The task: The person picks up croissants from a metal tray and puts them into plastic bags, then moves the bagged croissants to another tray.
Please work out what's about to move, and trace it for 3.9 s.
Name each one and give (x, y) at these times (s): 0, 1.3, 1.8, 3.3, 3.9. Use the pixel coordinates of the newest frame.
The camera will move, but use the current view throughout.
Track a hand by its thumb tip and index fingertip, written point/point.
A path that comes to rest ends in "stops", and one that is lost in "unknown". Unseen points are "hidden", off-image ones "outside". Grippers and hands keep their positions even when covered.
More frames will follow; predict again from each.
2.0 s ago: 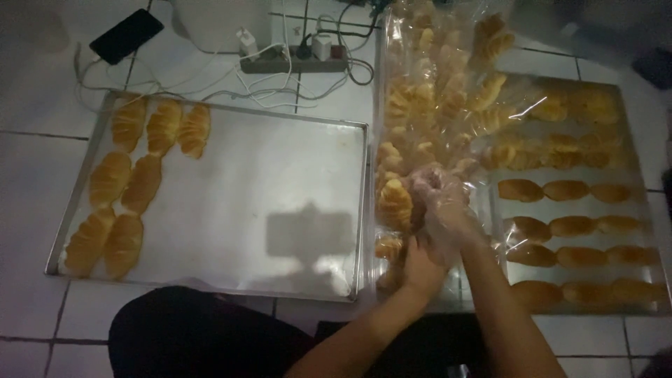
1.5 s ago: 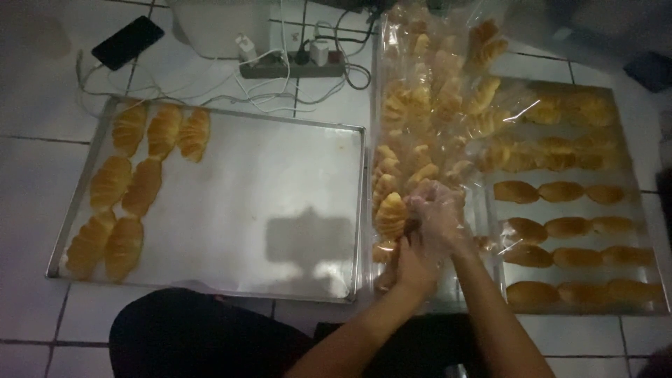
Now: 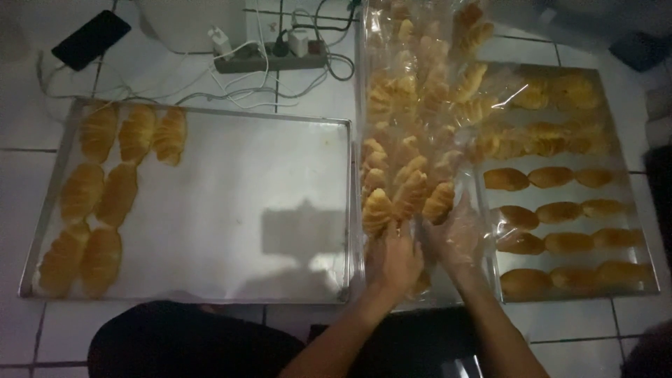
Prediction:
clear plastic bag: hidden (477, 367) (477, 367) outside outside
left hand: (416, 245)/(403, 223) (395, 264)/(392, 261) (399, 267)/(397, 252) outside/(468, 359) outside
right hand: (419, 218)/(460, 191) (462, 258)/(455, 230) (445, 257)/(456, 224) (570, 360)/(603, 327) outside/(594, 359)

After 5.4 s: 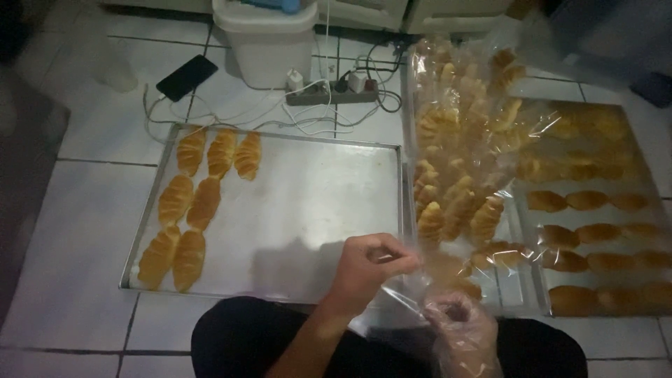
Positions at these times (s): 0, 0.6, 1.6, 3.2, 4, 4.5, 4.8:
ridged golden croissant: (248, 155) (248, 155) (249, 150) (260, 171) (472, 178) (486, 227) (480, 224)
clear plastic bag: (425, 286) (404, 284) (439, 278) (442, 277) (427, 266) stops
left hand: (419, 262)/(412, 260) (419, 265)/(410, 258) (443, 279)/(430, 279) (397, 330)/(387, 326) (408, 262)/(386, 255) (407, 266)/(380, 261) (405, 268)/(392, 266)
right hand: (424, 304)/(432, 305) (354, 266)/(375, 240) (238, 171)/(257, 153) (260, 168)/(267, 167) (513, 195)/(487, 166) (491, 230)/(501, 195) (476, 238)/(489, 200)

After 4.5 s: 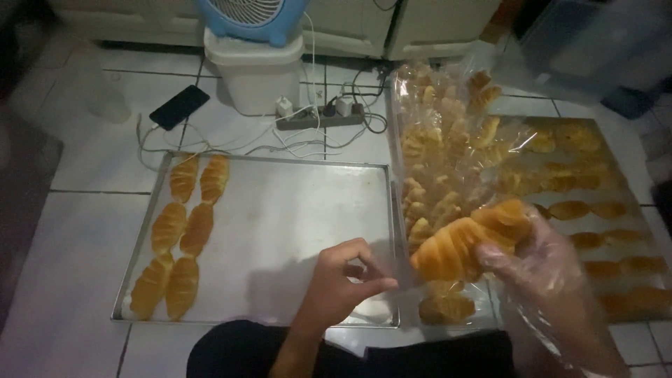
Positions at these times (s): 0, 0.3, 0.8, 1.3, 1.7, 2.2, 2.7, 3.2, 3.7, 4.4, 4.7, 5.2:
ridged golden croissant: (470, 242) (464, 239) (458, 231) (482, 245) (446, 245) (416, 234) (407, 251) (403, 271) (408, 270) (419, 298) (412, 284) (456, 296)
clear plastic bag: (422, 281) (418, 280) (417, 276) (416, 284) (421, 284) (410, 270) (405, 271) (406, 274) (411, 273) (428, 292) (420, 280) (461, 295)
left hand: (400, 283)/(374, 279) (398, 285)/(385, 283) (394, 287)/(378, 283) (393, 293)/(369, 287) (396, 297)/(384, 290) (397, 276)/(401, 266) (400, 265)/(402, 261) (400, 264)/(401, 261) (401, 270)/(403, 259) (424, 302)/(420, 274) (417, 280)/(409, 264) (466, 298)/(457, 281)
right hand: (476, 245)/(483, 211) (463, 252)/(473, 216) (470, 235)/(466, 204) (495, 259)/(504, 206) (449, 264)/(448, 211) (418, 244)/(420, 190) (414, 234)/(401, 221) (420, 259)/(409, 237) (436, 265)/(433, 246) (456, 282)/(454, 267) (506, 283)/(506, 244) (480, 306)/(478, 276)

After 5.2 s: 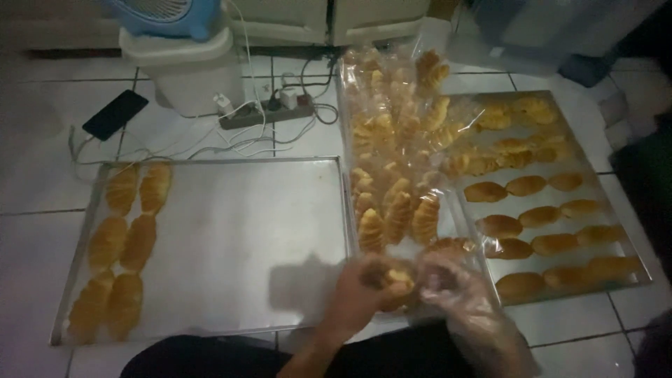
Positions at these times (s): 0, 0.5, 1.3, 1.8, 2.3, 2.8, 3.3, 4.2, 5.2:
ridged golden croissant: (395, 288) (402, 297) (414, 222) (403, 226) stops
clear plastic bag: (401, 286) (406, 289) (417, 215) (406, 220) stops
left hand: (404, 289)/(397, 272) (408, 292)/(400, 273) (423, 318)/(405, 265) (424, 318)/(408, 268) (424, 324)/(402, 268) (410, 325)/(401, 273) (421, 322)/(398, 259) (414, 322)/(398, 268) (419, 300)/(385, 256)
right hand: (426, 294)/(425, 264) (419, 280)/(412, 281) (437, 210)/(432, 214) (415, 223)/(421, 209) (403, 246)/(418, 223) (401, 246)/(420, 221) (395, 249)/(414, 226) (386, 250)/(410, 231) (385, 248)/(415, 222)

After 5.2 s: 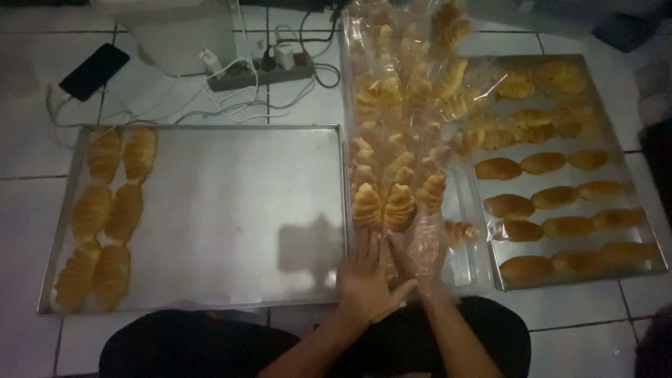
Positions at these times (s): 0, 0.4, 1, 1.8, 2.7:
left hand: (417, 283)/(383, 235) (417, 281)/(377, 233) (418, 280)/(380, 230) (417, 280)/(387, 245) (418, 277)/(396, 247)
right hand: (383, 227)/(417, 200) (382, 222)/(413, 201) (381, 223)/(412, 202) (427, 201)/(462, 189) (456, 184)/(449, 184)

